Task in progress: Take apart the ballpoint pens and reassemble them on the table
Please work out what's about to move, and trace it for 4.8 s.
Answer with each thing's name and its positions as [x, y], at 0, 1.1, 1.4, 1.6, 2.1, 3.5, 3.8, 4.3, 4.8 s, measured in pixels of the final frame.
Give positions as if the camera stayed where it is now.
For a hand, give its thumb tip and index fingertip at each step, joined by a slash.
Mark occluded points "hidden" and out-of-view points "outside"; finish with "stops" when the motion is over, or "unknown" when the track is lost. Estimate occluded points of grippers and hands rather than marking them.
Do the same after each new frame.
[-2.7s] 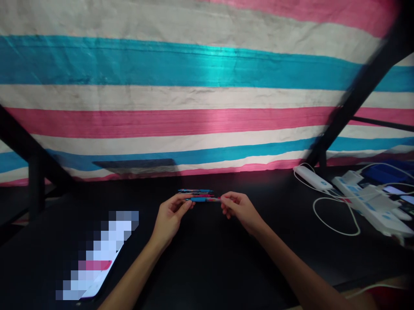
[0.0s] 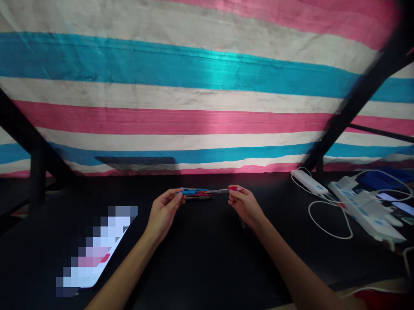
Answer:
blue-grip pen with pink top: [208, 191] [209, 201] [209, 200] [209, 202] [209, 201] [206, 203] [208, 205] [222, 204] [227, 196]
left hand: [183, 195]/[184, 190] [194, 204]/[194, 200] [192, 203]/[192, 197] [192, 203]/[193, 198] [194, 204]/[194, 199] [192, 203]/[191, 201] [194, 205]/[194, 203] [211, 223]/[212, 218] [202, 212]/[203, 214]
right hand: [230, 191]/[230, 187] [218, 202]/[219, 203] [220, 200]/[218, 196] [222, 196]/[222, 207] [219, 202]/[220, 192] [217, 204]/[219, 213] [219, 201]/[224, 216] [234, 184]/[230, 190] [232, 165]/[234, 180]

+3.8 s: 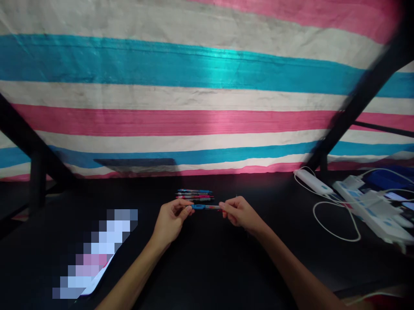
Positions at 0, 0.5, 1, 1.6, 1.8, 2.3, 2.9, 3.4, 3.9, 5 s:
blue-grip pen with pink top: [209, 207] [223, 206] [229, 198] [227, 200] [227, 202] [230, 201] [252, 212] [248, 214] [247, 215] hidden
left hand: [195, 207]/[195, 205] [212, 226]/[214, 220] [203, 214]/[205, 216] [201, 212]/[202, 216] [201, 213]/[202, 216] [195, 208]/[198, 206] [191, 208]/[194, 203] [190, 206]/[192, 205] [190, 207]/[193, 206] [190, 201]/[190, 195]
right hand: [220, 203]/[226, 218] [235, 185]/[231, 191] [233, 166]/[236, 181] [231, 168]/[234, 183] [233, 169]/[235, 181] [234, 164]/[232, 178] [246, 201]/[245, 199] [248, 202]/[247, 208] [245, 203]/[240, 201] [217, 202]/[214, 193]

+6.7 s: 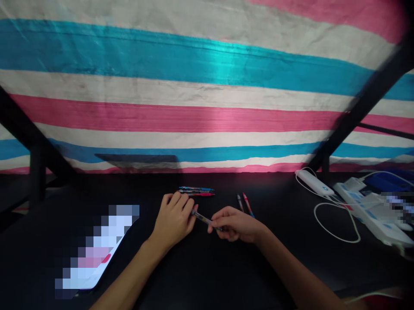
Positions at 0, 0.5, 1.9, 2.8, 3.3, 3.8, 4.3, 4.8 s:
clear pen with gray grip: [207, 221] [204, 215] [205, 195] [209, 197] [209, 197] [208, 193] [206, 190] [206, 189]
left hand: [194, 207]/[192, 210] [188, 208]/[185, 215] [189, 194]/[189, 196] [192, 197]/[191, 195] [192, 197]/[191, 196] [189, 194]/[189, 193] [185, 192]/[185, 191] [186, 194]/[185, 190]
right hand: [212, 225]/[211, 232] [207, 221]/[204, 220] [220, 196]/[217, 196] [219, 200]/[219, 191] [221, 198]/[220, 197] [227, 194]/[228, 189] [235, 187]/[236, 183] [234, 188]/[235, 185]

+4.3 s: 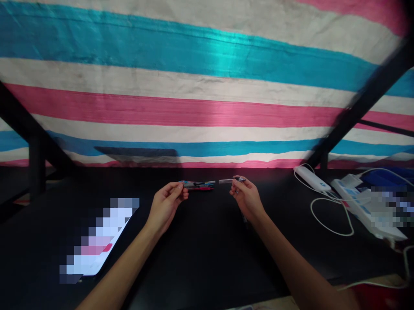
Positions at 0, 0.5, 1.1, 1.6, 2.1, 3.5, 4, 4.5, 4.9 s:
clear pen with gray grip: [206, 183] [205, 183] [208, 184] [209, 186] [209, 192] [209, 194] [208, 193] [215, 199] [213, 193]
left hand: [185, 186]/[185, 185] [185, 187]/[185, 184] [188, 189]/[187, 184] [190, 191]/[190, 186] [195, 195]/[194, 191] [195, 195]/[194, 191] [193, 194]/[192, 191] [195, 201]/[199, 200] [197, 193]/[201, 206]
right hand: [234, 181]/[235, 178] [233, 182]/[234, 179] [233, 181]/[235, 180] [228, 185]/[228, 182] [220, 191]/[223, 197] [222, 190]/[220, 187] [219, 198]/[220, 189] [225, 194]/[233, 201] [227, 188]/[224, 186]

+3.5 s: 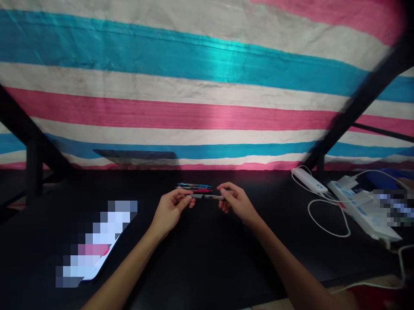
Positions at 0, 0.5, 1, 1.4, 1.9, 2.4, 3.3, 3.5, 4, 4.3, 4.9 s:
clear pen with gray grip: [208, 196] [207, 195] [214, 201] [212, 195] [212, 194] [220, 199] [237, 208] [238, 210] [237, 208] [237, 210] [253, 193]
left hand: [194, 197]/[193, 193] [192, 196]/[191, 193] [194, 203]/[197, 201] [196, 195]/[199, 208] [195, 198]/[191, 212] [210, 215]/[205, 223] [206, 211]/[206, 214] [206, 211]/[205, 214] [196, 205]/[199, 197] [186, 199]/[187, 192] [186, 199]/[187, 199]
right hand: [221, 192]/[218, 189] [218, 199]/[219, 191] [224, 196]/[232, 203] [225, 190]/[223, 188] [224, 190]/[221, 188] [228, 184]/[224, 184] [247, 180]/[247, 195] [244, 182]/[247, 195] [247, 179]/[247, 194] [246, 179]/[246, 194] [252, 180]/[248, 176]

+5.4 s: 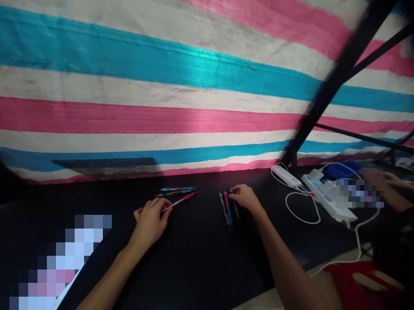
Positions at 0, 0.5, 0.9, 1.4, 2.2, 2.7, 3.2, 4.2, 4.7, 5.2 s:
blue-grip pen with pink top: [228, 210] [228, 210] [228, 210] [225, 208] [224, 207] [223, 207] [223, 206] [223, 208] [220, 197] [220, 197]
clear pen with gray grip: [235, 207] [229, 206] [230, 208] [229, 208] hidden hidden hidden [228, 206] [227, 202] [227, 202]
pink pen: [179, 201] [179, 201] [181, 200] [182, 200] [185, 199] [187, 197] [185, 197] [187, 195] [185, 211] [168, 213]
black pen: [224, 211] [224, 211] [224, 211] [223, 210] [220, 209] [219, 211] [219, 210] [220, 209] [215, 194] [215, 194]
left hand: [170, 207]/[171, 208] [172, 208]/[173, 208] [174, 206]/[174, 207] [174, 206]/[174, 207] [174, 205]/[175, 206] [173, 201]/[174, 203] [172, 200]/[174, 203] [173, 201]/[175, 201] [193, 218]/[189, 219] [193, 219]/[193, 215]
right hand: [230, 195]/[230, 191] [225, 197]/[223, 193] [224, 197]/[223, 194] [217, 203]/[221, 192] [215, 200]/[223, 191] [219, 200]/[221, 195] [220, 201]/[220, 194] [219, 191]/[220, 184] [195, 210]/[187, 213] [190, 218]/[188, 211]

